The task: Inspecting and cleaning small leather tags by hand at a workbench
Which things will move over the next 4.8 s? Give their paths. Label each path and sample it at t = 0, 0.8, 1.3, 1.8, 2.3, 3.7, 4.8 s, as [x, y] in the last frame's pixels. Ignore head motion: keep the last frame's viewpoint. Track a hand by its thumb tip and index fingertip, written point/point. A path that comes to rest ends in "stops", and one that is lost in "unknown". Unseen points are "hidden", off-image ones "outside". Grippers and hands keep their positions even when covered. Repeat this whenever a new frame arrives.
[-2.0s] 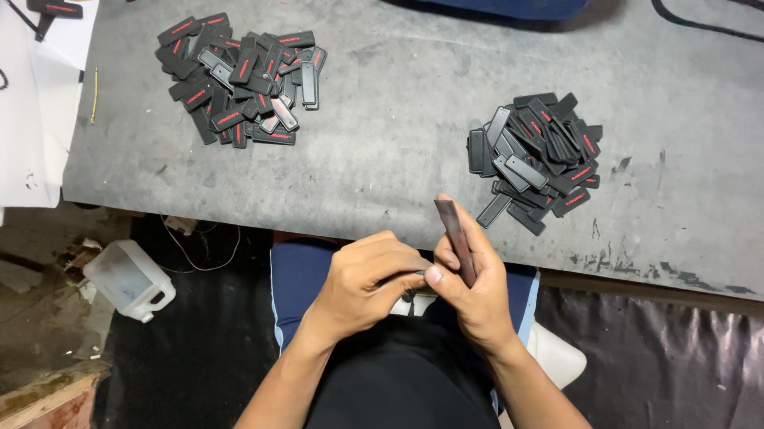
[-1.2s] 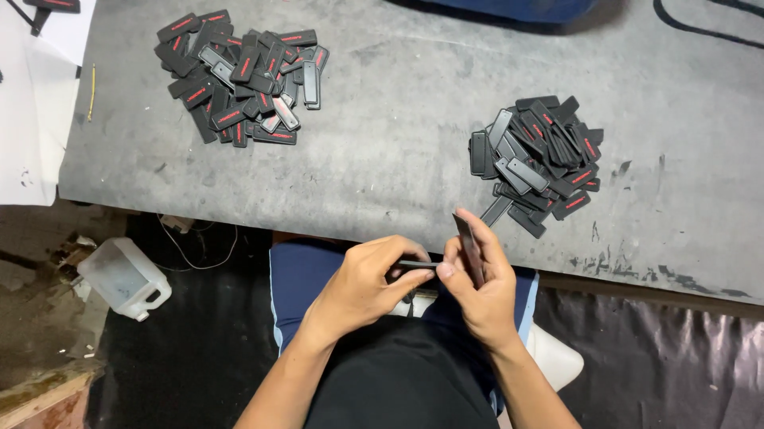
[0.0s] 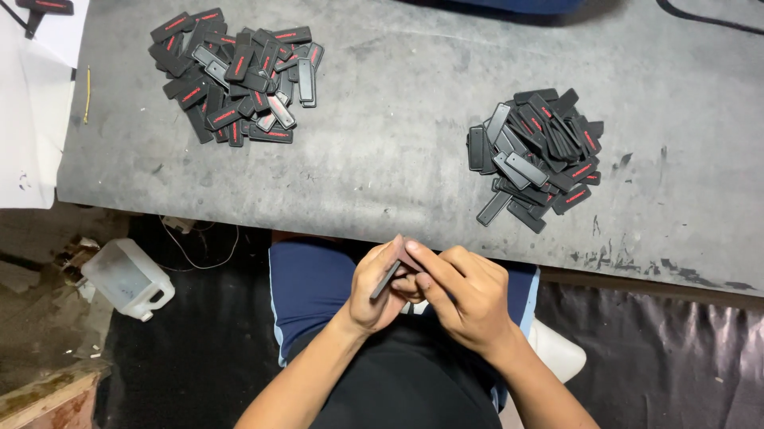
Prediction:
folded sandpaper strip: [408, 256] [459, 220] [438, 230] [402, 221] [404, 189] [491, 174] [449, 230]
black leather tag: [386, 280] [386, 274] [398, 232] [364, 231] [314, 138] [293, 104] [293, 104]
black leather tag: [475, 148] [475, 148] [475, 148] [475, 148] [475, 148] [457, 165] [417, 238]
left hand: [398, 235]/[395, 271] [394, 233]/[393, 275] [422, 253]/[425, 225] [364, 212]/[379, 213] [319, 143]/[317, 150] [421, 174]/[435, 171] [417, 205]/[426, 237]
right hand: [424, 273]/[413, 246] [450, 224]/[445, 183] [420, 237]/[441, 195] [382, 233]/[392, 197] [389, 192]/[394, 174] [460, 183]/[466, 174] [401, 258]/[439, 197]

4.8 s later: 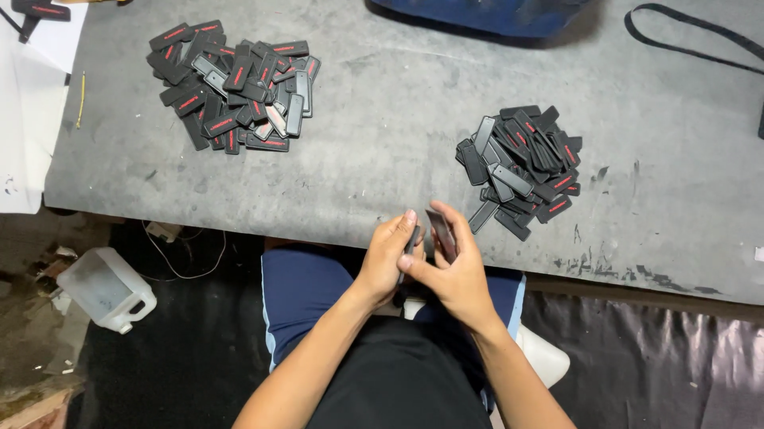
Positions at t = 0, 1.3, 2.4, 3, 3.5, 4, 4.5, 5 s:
folded sandpaper strip: [443, 235] [423, 258] [428, 232] [422, 252] [425, 230] [421, 249] [409, 267] [400, 286]
black leather tag: [412, 242] [399, 260] [402, 262] [400, 263] [399, 263] [401, 269] [402, 259] [403, 255]
right hand: [397, 261]/[433, 204] [417, 274]/[403, 252] [425, 252]/[416, 230] [420, 272]/[405, 246] [424, 254]/[414, 229] [424, 273]/[408, 245] [416, 286]/[395, 262] [407, 299]/[386, 285]

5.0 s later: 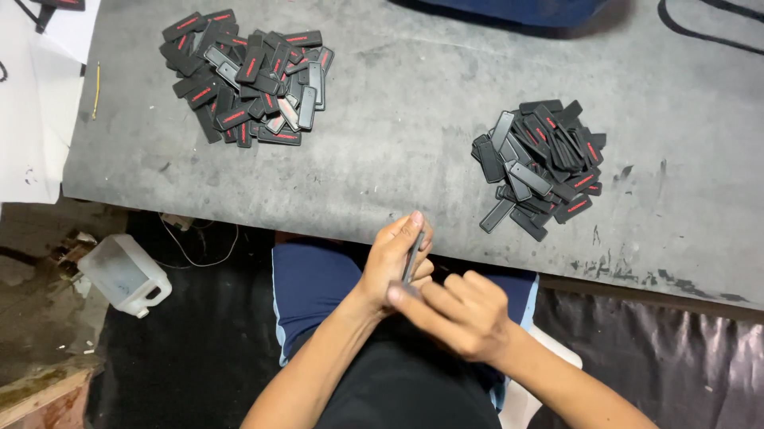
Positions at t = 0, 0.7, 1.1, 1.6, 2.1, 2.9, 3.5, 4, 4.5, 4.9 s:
folded sandpaper strip: [409, 292] [450, 218] [471, 199] [473, 228] [444, 248] [438, 249] [443, 268] [431, 261] [467, 239] [446, 229]
black leather tag: [413, 257] [411, 271] [414, 274] [411, 248] [422, 245] [414, 245] [409, 256] [432, 276] [417, 272] [432, 287]
left hand: [417, 210]/[420, 246] [416, 217]/[424, 250] [420, 219]/[422, 253] [405, 220]/[418, 239] [431, 240]/[441, 248] [421, 240]/[429, 249] [405, 246]/[415, 262] [431, 266]/[437, 280] [416, 258]/[426, 277] [431, 278]/[441, 293]
right hand: [416, 305]/[395, 290] [409, 264]/[452, 187] [430, 227]/[480, 167] [478, 244]/[470, 207] [456, 258]/[443, 230] [455, 264]/[435, 235] [461, 287]/[447, 259] [451, 277]/[433, 251] [467, 251]/[457, 210] [433, 270]/[437, 196]

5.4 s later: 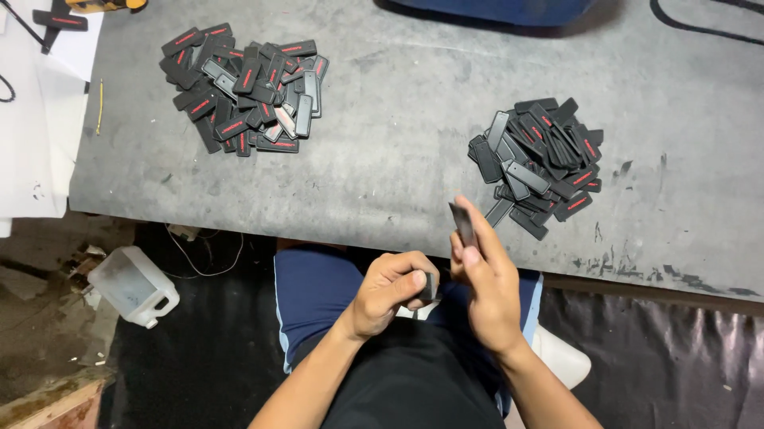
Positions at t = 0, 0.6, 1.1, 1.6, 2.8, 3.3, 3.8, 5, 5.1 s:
folded sandpaper strip: [463, 229] [437, 280] [472, 253] [468, 247] [432, 254] [429, 252] [410, 280] [427, 237] [411, 277]
black leather tag: [427, 285] [421, 279] [420, 287] [437, 289] [408, 268] [409, 271] [411, 257] [407, 266] [410, 254]
left hand: [424, 274]/[437, 292] [417, 261]/[424, 280] [418, 273]/[423, 294] [434, 284]/[438, 295] [412, 225]/[417, 256] [413, 228]/[416, 257] [412, 227]/[418, 259] stops
right hand: [469, 248]/[462, 199] [450, 308]/[425, 281] [460, 281]/[461, 216] [461, 265]/[465, 211] [426, 276]/[417, 252] [431, 277]/[419, 249] [412, 299]/[398, 280] [433, 251]/[422, 228] [416, 299]/[397, 278]

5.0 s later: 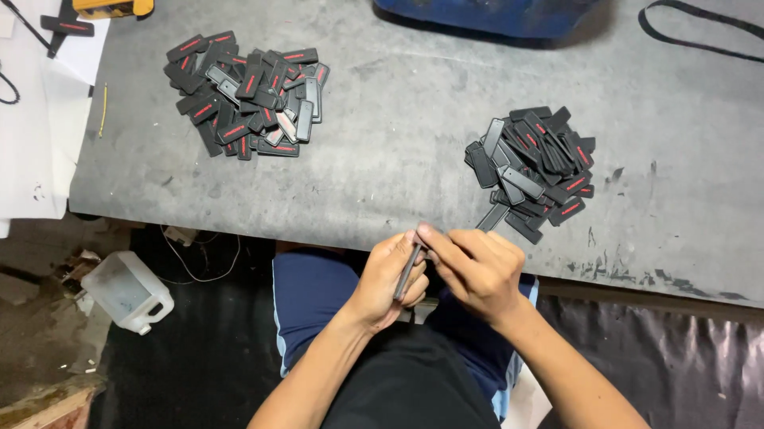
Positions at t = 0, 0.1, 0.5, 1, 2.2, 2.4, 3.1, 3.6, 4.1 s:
folded sandpaper strip: [427, 241] [411, 280] [418, 266] [407, 287] [423, 270] [426, 236] [437, 251] stops
black leather tag: [407, 271] [410, 258] [407, 270] [409, 261] [400, 257] [405, 268] [419, 247] [419, 251] [424, 266]
left hand: [412, 228]/[416, 259] [410, 229]/[416, 259] [411, 230]/[414, 263] [411, 227]/[413, 262] [400, 220]/[410, 247] [401, 227]/[409, 252] [419, 247]/[426, 247] [422, 250]/[428, 247] [432, 261]/[436, 262]
right hand: [433, 254]/[423, 232] [416, 301]/[398, 280] [428, 285]/[410, 261] [418, 311]/[394, 291] [422, 290]/[406, 271] [430, 256]/[418, 232] [445, 270]/[441, 243] stops

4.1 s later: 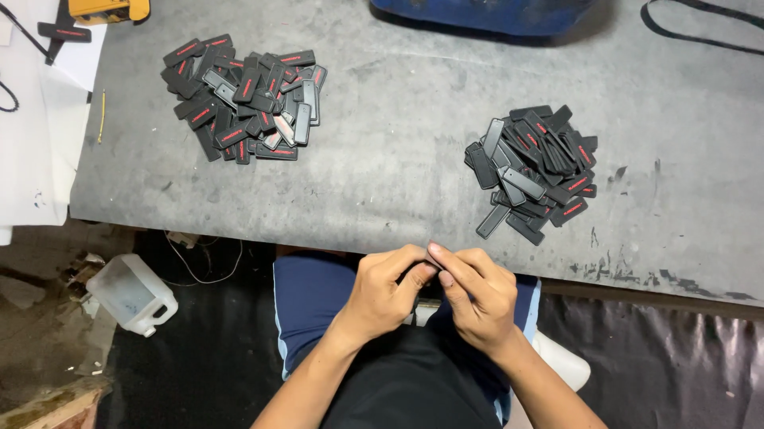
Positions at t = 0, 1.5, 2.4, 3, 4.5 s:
folded sandpaper strip: [434, 259] [440, 251] [455, 249] [418, 251] [458, 227]
black leather tag: [421, 269] [408, 254] [410, 263] [399, 247] [336, 197]
left hand: [430, 264]/[434, 265] [410, 247]/[417, 263] [422, 257]/[419, 264] [400, 244]/[416, 254] [346, 195]/[349, 187]
right hand: [447, 272]/[437, 248] [453, 265]/[435, 239] [469, 261]/[449, 240] [426, 268]/[416, 241] [445, 241]/[447, 216]

